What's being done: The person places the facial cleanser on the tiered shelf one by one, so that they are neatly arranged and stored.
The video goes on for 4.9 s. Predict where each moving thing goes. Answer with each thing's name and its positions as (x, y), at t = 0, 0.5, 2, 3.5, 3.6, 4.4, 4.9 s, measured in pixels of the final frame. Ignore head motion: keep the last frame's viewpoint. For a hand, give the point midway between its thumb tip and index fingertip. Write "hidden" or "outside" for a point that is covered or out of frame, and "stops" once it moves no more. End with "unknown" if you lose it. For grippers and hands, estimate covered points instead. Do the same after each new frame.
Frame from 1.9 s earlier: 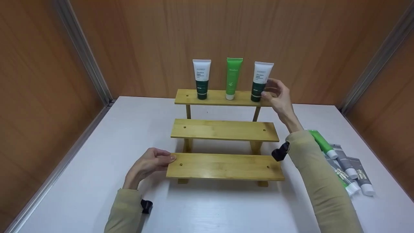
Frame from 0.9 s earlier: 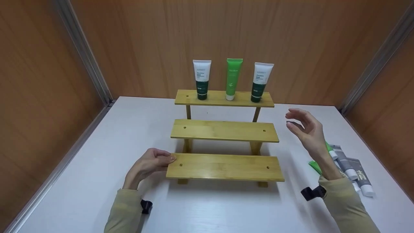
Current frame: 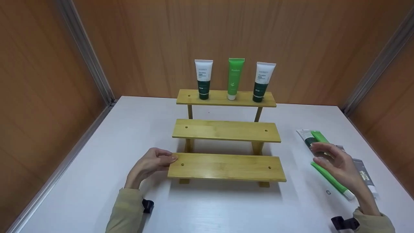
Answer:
bright green cleanser tube: (331, 180) (331, 180) (328, 180) (324, 184) (324, 184) (325, 178) (326, 172)
right hand: (311, 153) (317, 161) (326, 176) (321, 182) (321, 182) (322, 176) (323, 169)

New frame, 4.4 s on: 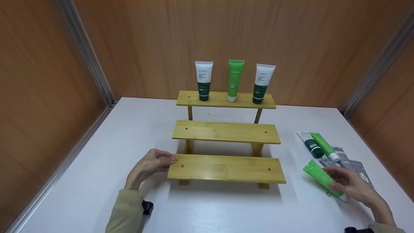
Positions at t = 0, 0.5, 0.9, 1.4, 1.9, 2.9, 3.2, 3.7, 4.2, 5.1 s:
bright green cleanser tube: (325, 180) (326, 173) (324, 166) (320, 156) (311, 144) (288, 130) (284, 127) (272, 120) (256, 115) (229, 112)
right hand: (322, 178) (323, 171) (323, 164) (318, 155) (308, 144) (285, 130) (280, 127) (269, 120) (254, 114) (226, 112)

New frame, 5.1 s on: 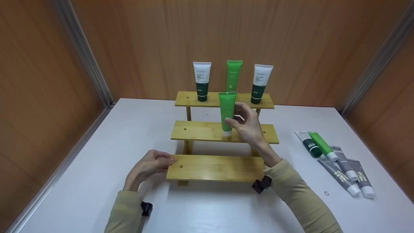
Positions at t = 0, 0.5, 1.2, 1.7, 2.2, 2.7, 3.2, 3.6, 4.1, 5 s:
bright green cleanser tube: (227, 113) (212, 112) (201, 113) stops
right hand: (224, 112) (209, 112) (198, 112) (196, 111) (200, 111) (216, 119) (248, 127) (274, 136) (300, 141) (307, 147)

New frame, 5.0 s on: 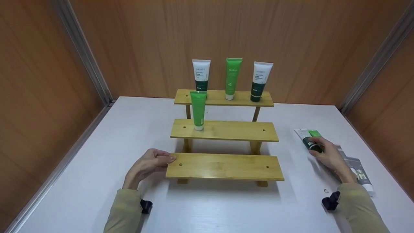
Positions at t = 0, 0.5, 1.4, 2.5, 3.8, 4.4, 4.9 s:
white and dark green cleanser tube: (308, 140) (308, 141) (303, 148) (304, 156) (298, 154) (299, 151) (300, 145)
right hand: (306, 145) (307, 147) (304, 150) (301, 152) (296, 153) (296, 150) (297, 144)

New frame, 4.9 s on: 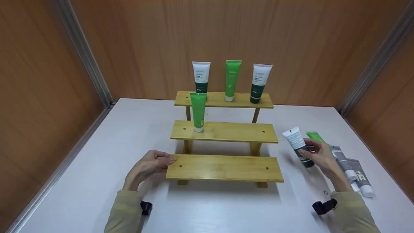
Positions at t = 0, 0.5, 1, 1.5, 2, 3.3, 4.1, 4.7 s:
white and dark green cleanser tube: (299, 146) (300, 140) (298, 136) (293, 132) (288, 124) (264, 115) (245, 116) (237, 116)
right hand: (296, 145) (297, 139) (294, 135) (289, 131) (284, 124) (261, 115) (242, 115) (234, 115)

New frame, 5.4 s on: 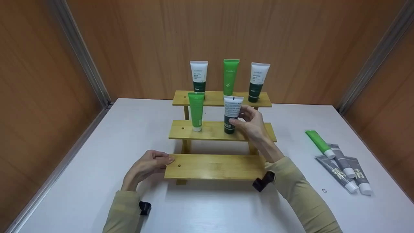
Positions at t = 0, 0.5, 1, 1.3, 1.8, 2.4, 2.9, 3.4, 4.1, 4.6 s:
gray cleanser tube with white cap: (337, 173) (337, 173) (337, 173) (337, 173) (337, 173) (337, 173) (337, 173) (337, 173) (334, 172) (320, 170)
right hand: (229, 113) (229, 113) (230, 114) (236, 115) (251, 125) (278, 141) (304, 152) (321, 165) (327, 170) (314, 169)

